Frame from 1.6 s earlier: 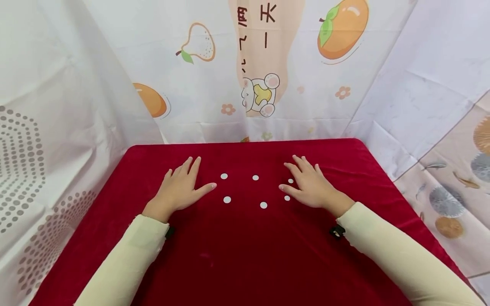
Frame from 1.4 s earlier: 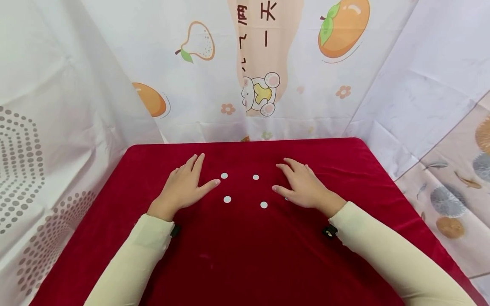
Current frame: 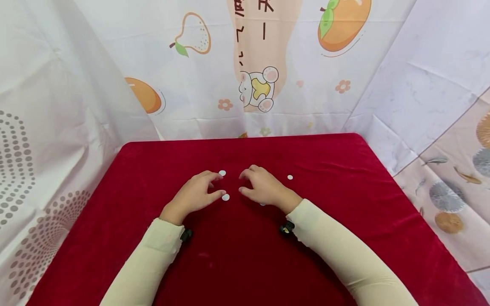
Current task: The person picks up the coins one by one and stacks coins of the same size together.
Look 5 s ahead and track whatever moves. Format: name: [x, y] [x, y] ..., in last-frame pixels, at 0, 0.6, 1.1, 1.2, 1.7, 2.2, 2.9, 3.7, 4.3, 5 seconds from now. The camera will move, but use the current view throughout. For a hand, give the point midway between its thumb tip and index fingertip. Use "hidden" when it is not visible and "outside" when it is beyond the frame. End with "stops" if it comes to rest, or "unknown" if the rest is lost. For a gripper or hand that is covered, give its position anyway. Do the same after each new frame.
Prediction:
left hand: [221, 187] [219, 196] [219, 200] [219, 200] [220, 202] [221, 203] stops
right hand: [238, 186] [233, 194] [231, 198] [230, 199] [230, 201] stops

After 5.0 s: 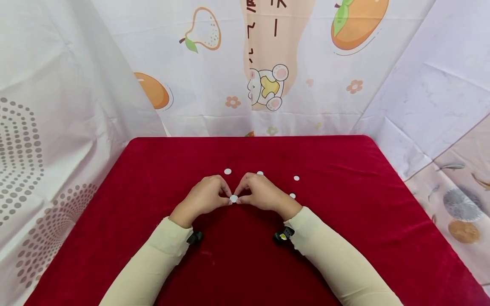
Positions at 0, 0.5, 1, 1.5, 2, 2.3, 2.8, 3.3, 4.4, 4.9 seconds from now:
large silver coin: [234, 199] [235, 201] [263, 218] [263, 218] [263, 217] [262, 217] [244, 215] [234, 216] stops
left hand: [229, 203] [230, 205] [224, 214] [221, 220] [220, 220] [219, 219] [219, 219] [220, 219] [227, 220] [227, 220]
right hand: [234, 202] [234, 204] [242, 211] [255, 213] [264, 219] [263, 221] [244, 217] [234, 219] stops

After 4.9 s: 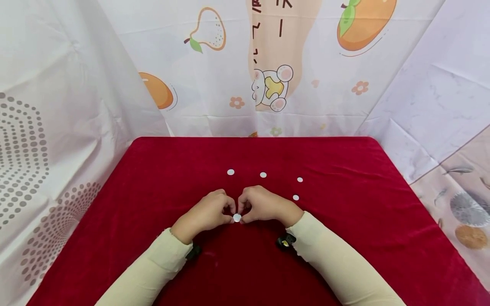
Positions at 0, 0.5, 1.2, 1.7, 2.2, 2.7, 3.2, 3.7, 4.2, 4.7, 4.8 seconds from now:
left hand: [230, 221] [230, 222] [228, 221] [227, 196] [227, 159] [230, 156] [231, 166] [231, 170] stops

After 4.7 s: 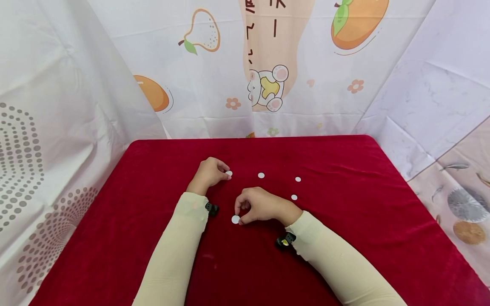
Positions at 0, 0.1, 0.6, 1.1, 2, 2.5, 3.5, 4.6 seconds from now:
large silver coin: [229, 173] [229, 173] [229, 174] [228, 175] [229, 175] [229, 175] [226, 178] [225, 196]
left hand: [227, 174] [227, 174] [227, 175] [227, 175] [227, 176] [227, 176] [223, 180] [222, 199]

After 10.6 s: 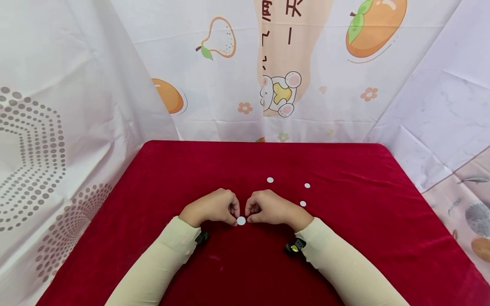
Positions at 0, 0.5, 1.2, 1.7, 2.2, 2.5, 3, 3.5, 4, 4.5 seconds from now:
right hand: [246, 221] [250, 216] [259, 207] [265, 202] [270, 200] [272, 200] [276, 201] [278, 203] [278, 207] [278, 213]

